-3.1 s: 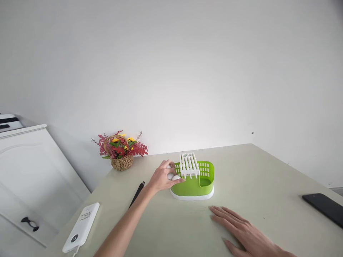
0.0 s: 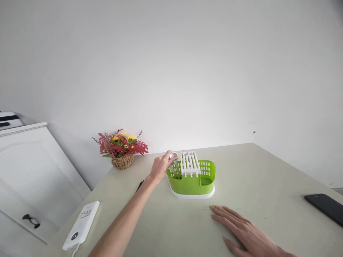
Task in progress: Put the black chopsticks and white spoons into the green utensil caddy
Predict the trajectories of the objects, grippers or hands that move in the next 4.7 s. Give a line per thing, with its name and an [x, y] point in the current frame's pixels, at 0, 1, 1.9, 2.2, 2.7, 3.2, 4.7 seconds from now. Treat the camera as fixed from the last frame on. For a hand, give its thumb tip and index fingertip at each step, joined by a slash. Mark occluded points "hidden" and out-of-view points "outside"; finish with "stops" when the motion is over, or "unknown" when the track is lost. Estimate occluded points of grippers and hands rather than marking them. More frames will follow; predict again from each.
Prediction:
green utensil caddy: [192, 178] [192, 178] [192, 178] [192, 178] [192, 178] [192, 178] [158, 164]
bunch of white spoons: [174, 163] [147, 175] [153, 205] [155, 204] [157, 206] stops
left hand: [177, 157]/[174, 155] [147, 165]/[143, 173] [158, 192]/[152, 193] [161, 190]/[154, 190] [163, 188]/[156, 188] [164, 183]/[159, 182] [157, 159]/[159, 148]

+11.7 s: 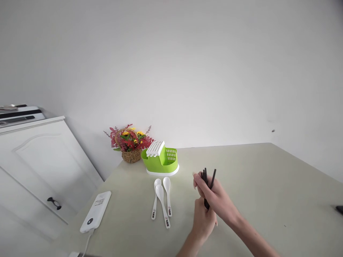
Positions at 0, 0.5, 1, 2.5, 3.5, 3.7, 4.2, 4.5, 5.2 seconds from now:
bunch of black chopsticks: [207, 194] [209, 199] [210, 196] [197, 197] [200, 200] [200, 200] [202, 205] [205, 206] [205, 206]
left hand: [219, 203]/[215, 216] [224, 212]/[219, 219] [215, 200]/[213, 212] [203, 225]/[194, 201] [213, 222]/[204, 201] [213, 222]/[203, 200] [209, 223]/[202, 201] [176, 209]/[170, 193] [160, 199]/[155, 197]
right hand: [195, 175]/[199, 191] [193, 183]/[209, 196] [201, 169]/[213, 187] [185, 176]/[187, 173] [199, 181]/[198, 177] [200, 182]/[198, 178] [211, 187]/[210, 185] [211, 188]/[211, 187] [212, 189]/[211, 188]

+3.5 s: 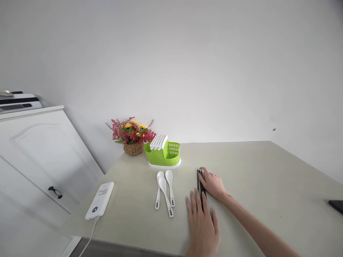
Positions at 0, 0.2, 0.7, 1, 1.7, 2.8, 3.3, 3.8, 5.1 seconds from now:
bunch of white spoons: [165, 190] [165, 190] [165, 190] [165, 190] [163, 184] [209, 179] [232, 180] [237, 184] [236, 186]
bunch of black chopsticks: [202, 191] [202, 191] [205, 195] [207, 196] stops
left hand: [214, 211]/[205, 192] [214, 211]/[205, 191] [210, 212]/[204, 191] [180, 198]/[174, 184] [163, 190]/[157, 187] [208, 186]/[210, 192] [231, 187]/[232, 187] [242, 194]/[239, 193] [245, 195]/[235, 190]
right hand: [200, 173]/[199, 170] [201, 174]/[199, 171] [213, 179]/[211, 177] [213, 180]/[212, 179] [214, 181]/[213, 181] [225, 172]/[217, 166] [231, 171]/[228, 164] [236, 173]/[230, 167] [239, 175]/[235, 172]

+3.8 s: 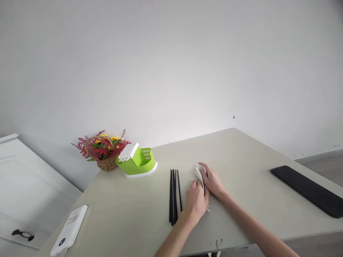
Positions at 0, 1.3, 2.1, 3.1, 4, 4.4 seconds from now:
green utensil caddy: [137, 162] [137, 162] [138, 163] [175, 154] [184, 157] [184, 157]
bunch of white spoons: [202, 180] [203, 182] [202, 192] stops
left hand: [206, 188]/[205, 188] [206, 190]/[201, 186] [127, 154]/[130, 149] [172, 143]/[172, 140] [169, 183]/[168, 186] [166, 189]/[164, 191]
right hand: [201, 170]/[198, 165] [204, 171]/[202, 168] [210, 169]/[210, 167] [210, 170]/[209, 168] stops

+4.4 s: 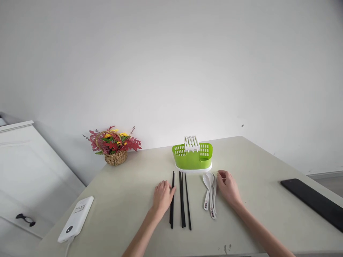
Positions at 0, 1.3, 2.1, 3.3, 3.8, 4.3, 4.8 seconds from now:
pair of black chopsticks: [173, 201] [151, 180] [157, 182] [183, 147] [184, 143] stops
left hand: [173, 187]/[171, 190] [151, 177]/[152, 175] [155, 185]/[158, 182] [164, 183]/[167, 190] [176, 192]/[173, 196] [179, 194]/[176, 194] [179, 193]/[176, 193]

